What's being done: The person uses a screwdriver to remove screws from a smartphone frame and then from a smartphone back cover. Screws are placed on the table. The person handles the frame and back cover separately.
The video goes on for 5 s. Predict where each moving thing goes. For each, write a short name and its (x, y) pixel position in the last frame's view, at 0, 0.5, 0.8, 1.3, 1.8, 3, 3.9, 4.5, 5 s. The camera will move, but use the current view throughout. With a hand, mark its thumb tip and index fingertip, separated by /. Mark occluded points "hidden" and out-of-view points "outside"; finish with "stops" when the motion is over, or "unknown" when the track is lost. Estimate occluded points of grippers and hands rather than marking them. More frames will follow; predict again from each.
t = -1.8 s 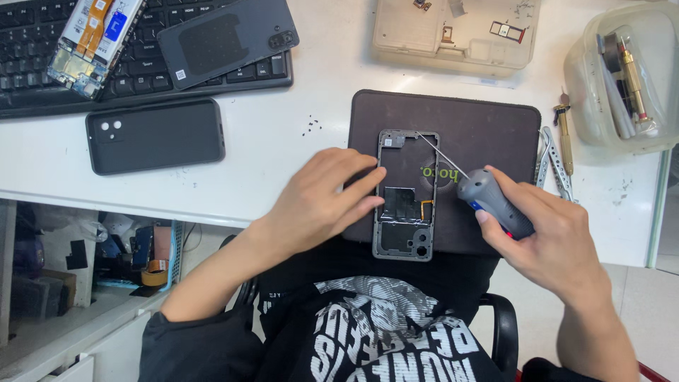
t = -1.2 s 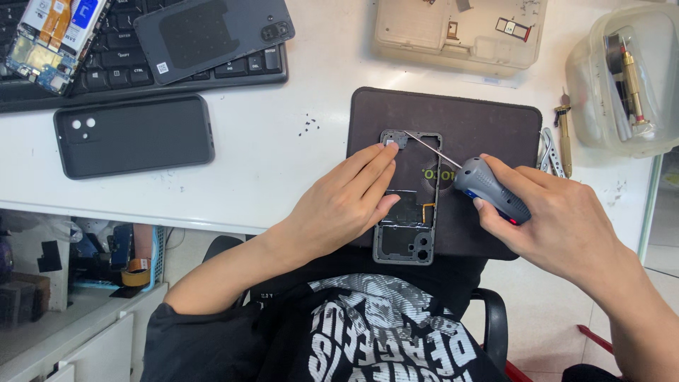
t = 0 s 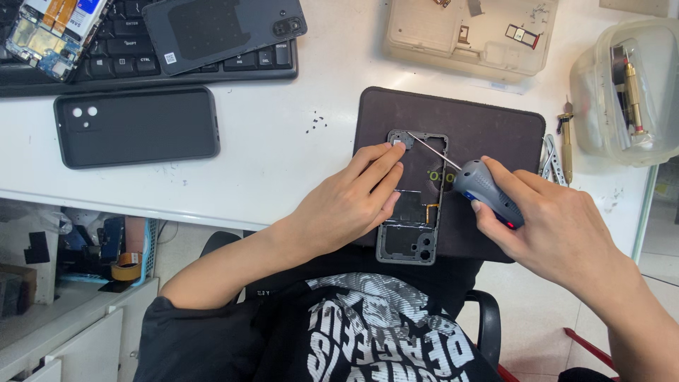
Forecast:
gray electric screwdriver: (482, 189) (474, 188) (474, 189) (473, 189) (472, 191) (471, 193) stops
right hand: (474, 208)/(487, 159) (471, 210)/(479, 158) (471, 211)/(479, 161) (468, 211)/(479, 161) (465, 210)/(475, 162) stops

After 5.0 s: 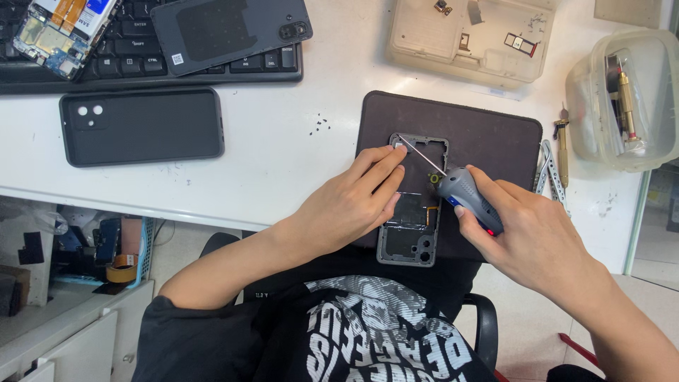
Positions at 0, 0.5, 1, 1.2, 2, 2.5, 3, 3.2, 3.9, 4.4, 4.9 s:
gray electric screwdriver: (465, 195) (471, 194) (469, 194) (481, 197) (467, 204) (465, 206) (488, 212) (496, 215) (474, 253) (456, 253) (473, 268)
gray smartphone frame: (412, 199) (412, 200) (412, 199) (411, 200) (411, 199) (410, 200) (410, 199) (410, 199) (426, 194) (422, 186) (422, 186)
left hand: (396, 199)/(398, 168) (394, 199)/(397, 168) (394, 199)/(397, 168) (394, 198)/(397, 167) (393, 199)/(396, 168) (394, 199)/(397, 168) (393, 198)/(396, 167) (393, 198)/(396, 167) (419, 201)/(414, 170) (427, 202)/(433, 194) (337, 121)/(354, 125)
right hand: (460, 215)/(471, 166) (461, 213)/(477, 168) (460, 214)/(477, 162) (474, 218)/(492, 167) (456, 222)/(482, 180) (458, 223)/(480, 179) (482, 225)/(506, 187) (490, 228)/(513, 191) (470, 267)/(469, 230) (458, 270)/(451, 231) (475, 281)/(463, 241)

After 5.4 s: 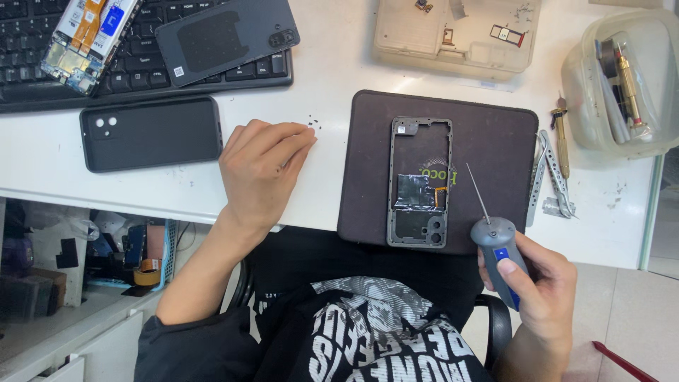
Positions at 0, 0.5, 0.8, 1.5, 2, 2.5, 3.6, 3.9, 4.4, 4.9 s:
gray electric screwdriver: (499, 250) (496, 250) (506, 245) (492, 183) (488, 193) (487, 184) (483, 179) stops
left hand: (312, 141)/(310, 134) (303, 147)/(311, 119) (363, 193)/(357, 162) (399, 230)/(396, 174) stops
right hand: (501, 263)/(492, 229) (496, 261)/(486, 229) (503, 256)/(501, 226) (493, 205)/(495, 156) (490, 216)/(492, 167) (487, 208)/(493, 160) (477, 202)/(487, 154) (478, 204)/(487, 156) (477, 201)/(487, 154) (478, 201)/(485, 150)

